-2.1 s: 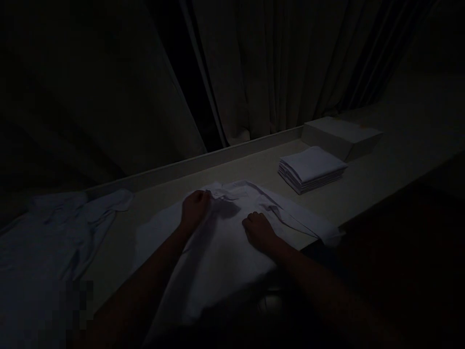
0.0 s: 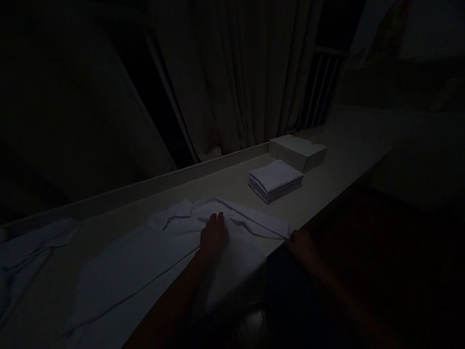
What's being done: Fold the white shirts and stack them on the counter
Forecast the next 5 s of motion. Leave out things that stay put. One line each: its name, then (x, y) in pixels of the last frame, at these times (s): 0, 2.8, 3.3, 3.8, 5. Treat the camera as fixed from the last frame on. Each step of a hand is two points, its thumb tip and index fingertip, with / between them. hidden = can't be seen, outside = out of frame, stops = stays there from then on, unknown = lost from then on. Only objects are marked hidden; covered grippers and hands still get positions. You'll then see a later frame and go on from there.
white collared shirt: (185, 267) (165, 272) (170, 277) (180, 270) (190, 247)

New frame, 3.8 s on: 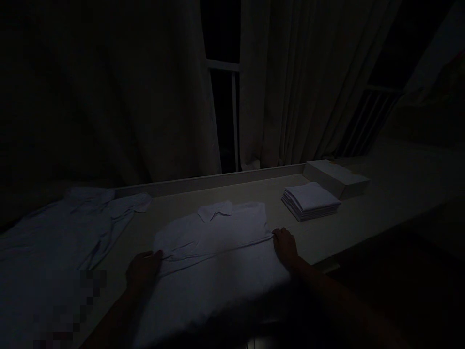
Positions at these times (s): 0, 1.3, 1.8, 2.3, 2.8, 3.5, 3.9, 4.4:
white collared shirt: (220, 256) (231, 239) (231, 240) (232, 239) (230, 242) (224, 257) stops
right hand: (277, 236)/(274, 233) (277, 231)/(276, 230) (276, 232)/(274, 233) (263, 233)/(267, 222) (264, 235)/(269, 225) (264, 238)/(267, 229) (258, 233)/(263, 221) (259, 231)/(263, 219)

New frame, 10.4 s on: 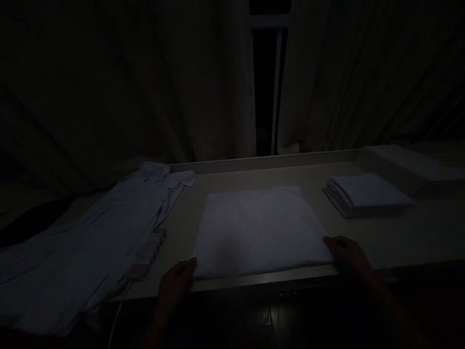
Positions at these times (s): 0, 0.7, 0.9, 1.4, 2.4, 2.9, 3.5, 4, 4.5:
left hand: (195, 262)/(194, 264) (194, 271)/(189, 277) (221, 269)/(218, 257) (243, 261)/(240, 242) (247, 258)/(231, 240) (210, 261)/(203, 259) (203, 266)/(203, 270) (202, 268)/(202, 264) (203, 263)/(204, 263)
right hand: (327, 239)/(328, 245) (331, 245)/(334, 246) (299, 250)/(296, 238) (278, 253)/(285, 232) (286, 244)/(288, 228) (255, 246)/(257, 230) unknown

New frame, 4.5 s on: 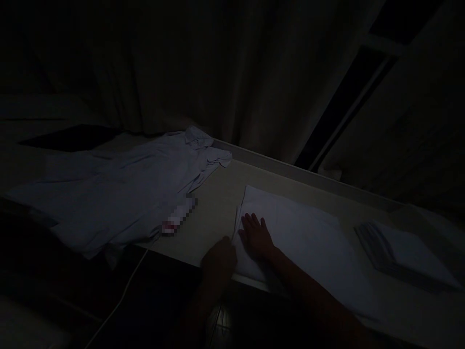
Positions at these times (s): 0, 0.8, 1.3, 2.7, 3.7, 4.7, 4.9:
white collared shirt: (298, 247) (286, 241) (291, 240) (291, 235) stops
left hand: (233, 246)/(231, 247) (230, 244)/(229, 245) (228, 243)/(226, 243) (284, 273)/(287, 251) (265, 260)/(267, 249) (365, 339)/(377, 312) (360, 332)/(376, 312)
right hand: (240, 231)/(242, 218) (240, 192)/(243, 184) (264, 236)/(266, 222) (277, 204)/(281, 197) (340, 288)/(344, 271) (324, 227)/(334, 225) (323, 219)/(334, 218)

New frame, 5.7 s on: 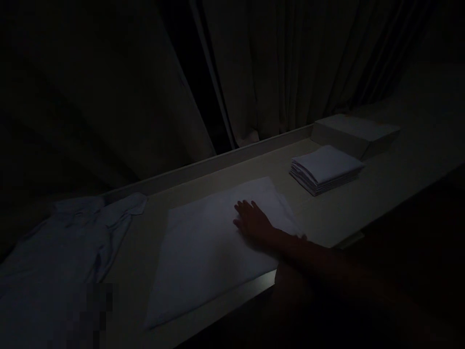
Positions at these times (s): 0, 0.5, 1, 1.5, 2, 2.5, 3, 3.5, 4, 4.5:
left hand: (314, 269)/(316, 245) (242, 271)/(234, 251) (201, 300)/(191, 277) (198, 299)/(187, 275) (199, 299)/(188, 276) (206, 302)/(190, 281) (205, 308)/(179, 296) (197, 314)/(180, 298) stops
right hand: (238, 222)/(238, 207) (285, 241)/(280, 224) (242, 270)/(241, 241) (220, 285)/(222, 252) (292, 238)/(291, 218) (305, 238)/(304, 219) (296, 243)/(294, 226) (181, 310)/(174, 291) (157, 259)/(162, 242) (149, 250)/(158, 232)

